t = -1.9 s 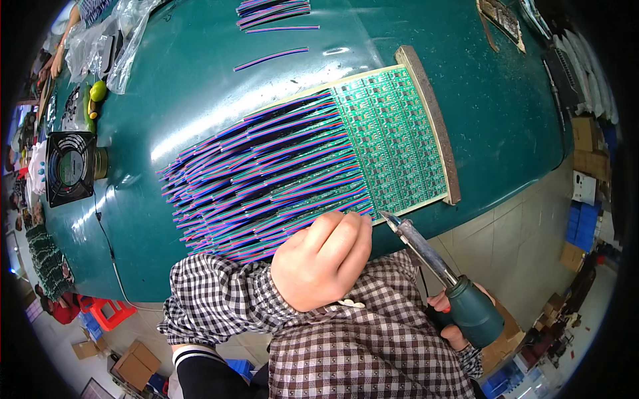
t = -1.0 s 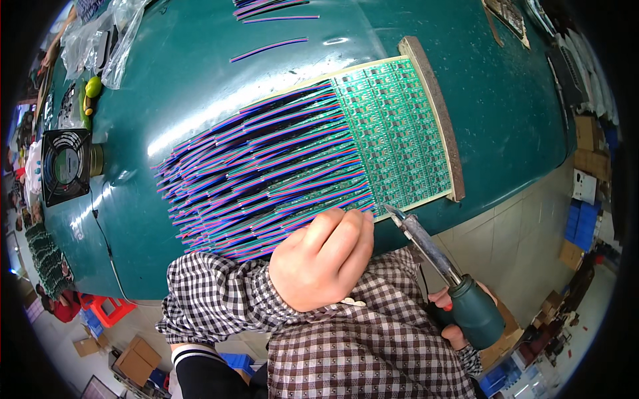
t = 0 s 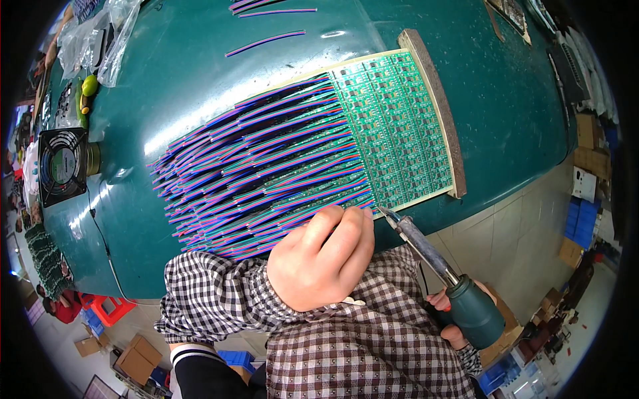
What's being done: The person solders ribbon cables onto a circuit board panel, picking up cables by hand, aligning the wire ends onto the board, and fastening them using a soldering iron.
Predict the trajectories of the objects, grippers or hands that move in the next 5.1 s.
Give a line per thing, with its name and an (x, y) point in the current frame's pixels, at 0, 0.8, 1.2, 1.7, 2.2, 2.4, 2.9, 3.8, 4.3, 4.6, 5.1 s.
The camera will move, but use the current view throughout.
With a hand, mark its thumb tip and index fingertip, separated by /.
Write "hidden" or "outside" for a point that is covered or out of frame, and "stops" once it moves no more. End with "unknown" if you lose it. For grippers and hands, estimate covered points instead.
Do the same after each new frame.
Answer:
green soldering gun: (463, 294) (469, 294) (466, 294) (463, 294) (467, 296) (466, 296) (463, 295) (528, 150) (524, 130) stops
multicolored ribbon cable: (278, 11) (278, 11) (278, 11) (278, 11) (278, 11) (278, 11) (278, 11) (278, 11) (305, 19) (305, 17) (305, 14)
right hand: (433, 333)/(435, 299) (435, 334)/(437, 298) (432, 334)/(434, 302) (431, 334)/(433, 302) (438, 336)/(438, 301) (432, 337)/(432, 306) (430, 337)/(432, 306) (546, 163)/(509, 141) (539, 145)/(503, 127) stops

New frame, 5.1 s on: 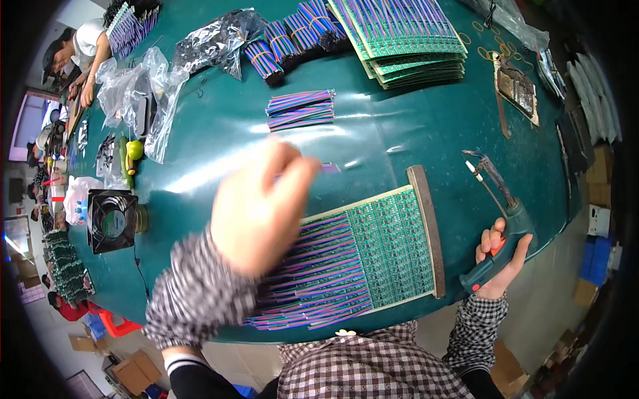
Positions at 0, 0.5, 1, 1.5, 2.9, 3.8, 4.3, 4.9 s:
green soldering gun: (518, 219) (512, 254) (481, 279) (461, 280) (466, 284) stops
multicolored ribbon cable: (326, 169) (363, 205) stops
left hand: (293, 186)/(317, 165) (348, 237)/(362, 208) (348, 236)/(361, 207) stops
right hand: (532, 233)/(498, 221) (514, 288)/(485, 249) (461, 322)/(460, 268) (431, 317)/(440, 290) (435, 322)/(442, 291) (430, 321)/(433, 301) (429, 322)/(435, 298) (439, 322)/(443, 291)

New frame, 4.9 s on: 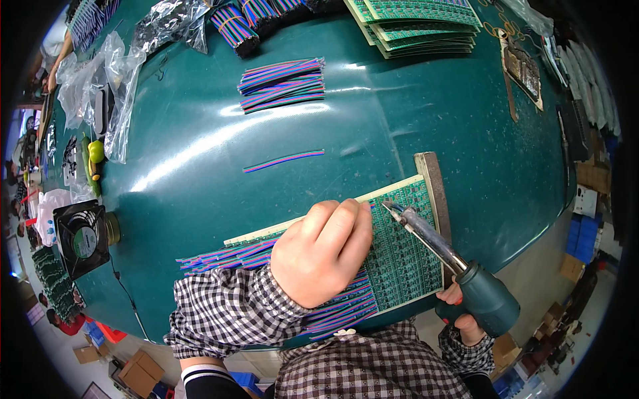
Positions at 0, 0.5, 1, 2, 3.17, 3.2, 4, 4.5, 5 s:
green soldering gun: (477, 281) (472, 283) (469, 284) (469, 285) (473, 290) (473, 290) (468, 291) (487, 288) (518, 223)
multicolored ribbon cable: (373, 204) (374, 204) (373, 206) (372, 205) (373, 207) (373, 207) (374, 208) (373, 206) (329, 222)
left hand: (352, 235)/(362, 205) (353, 235)/(367, 208) (351, 236)/(366, 209) (351, 233)/(365, 209) (352, 235)/(364, 208) (352, 235)/(364, 208) (348, 235)/(367, 209) (351, 234)/(363, 209) (334, 259)/(355, 220)
right hand: (451, 324)/(451, 287) (444, 324)/(442, 293) (441, 325)/(442, 293) (438, 328)/(442, 294) (443, 331)/(442, 299) (441, 331)/(442, 299) (432, 335)/(445, 294) (459, 338)/(449, 292) (533, 242)/(497, 222)

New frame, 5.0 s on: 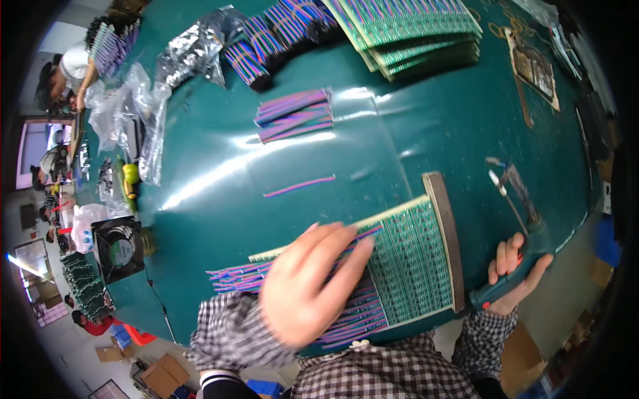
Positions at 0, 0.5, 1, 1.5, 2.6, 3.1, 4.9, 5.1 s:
green soldering gun: (536, 236) (532, 232) (533, 231) (543, 256) (483, 310) (478, 309) (481, 310) (484, 310)
multicolored ribbon cable: hidden hidden (328, 138) (387, 228) stops
left hand: (344, 274)/(362, 240) (305, 146)/(306, 135) (311, 143)/(308, 134) (364, 255)/(381, 227) (367, 264)/(376, 235) stops
right hand: (552, 257)/(515, 237) (546, 251)/(511, 233) (545, 250)/(512, 231) (553, 288)/(519, 248) (446, 352)/(457, 315) stops

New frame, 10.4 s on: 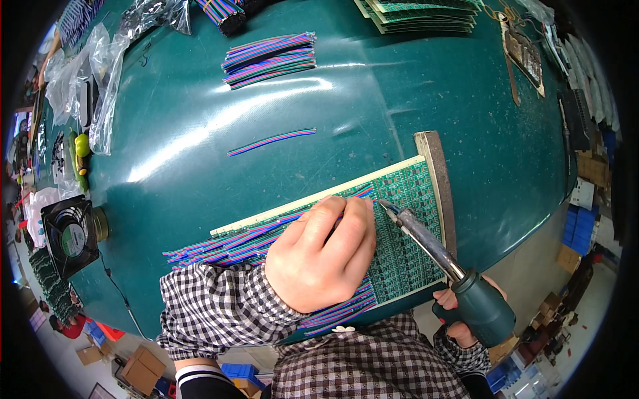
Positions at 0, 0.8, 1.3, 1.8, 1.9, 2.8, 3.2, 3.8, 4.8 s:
green soldering gun: (489, 277) (505, 265) (516, 248) (526, 216) (527, 213) (530, 221) (524, 251) (500, 280) (469, 290)
multicolored ribbon cable: (372, 199) (369, 201) (365, 197) (324, 216) (324, 216) hidden hidden hidden hidden
multicolored ribbon cable: hidden hidden hidden (294, 85) (301, 95) (374, 214) (371, 204) (375, 208) hidden
left hand: (349, 224)/(363, 205) (353, 231)/(361, 206) (344, 232)/(363, 202) (273, 103)/(276, 92) (281, 105)/(279, 94) (356, 214)/(369, 192) (352, 241)/(367, 206) (354, 242)/(371, 208) unknown

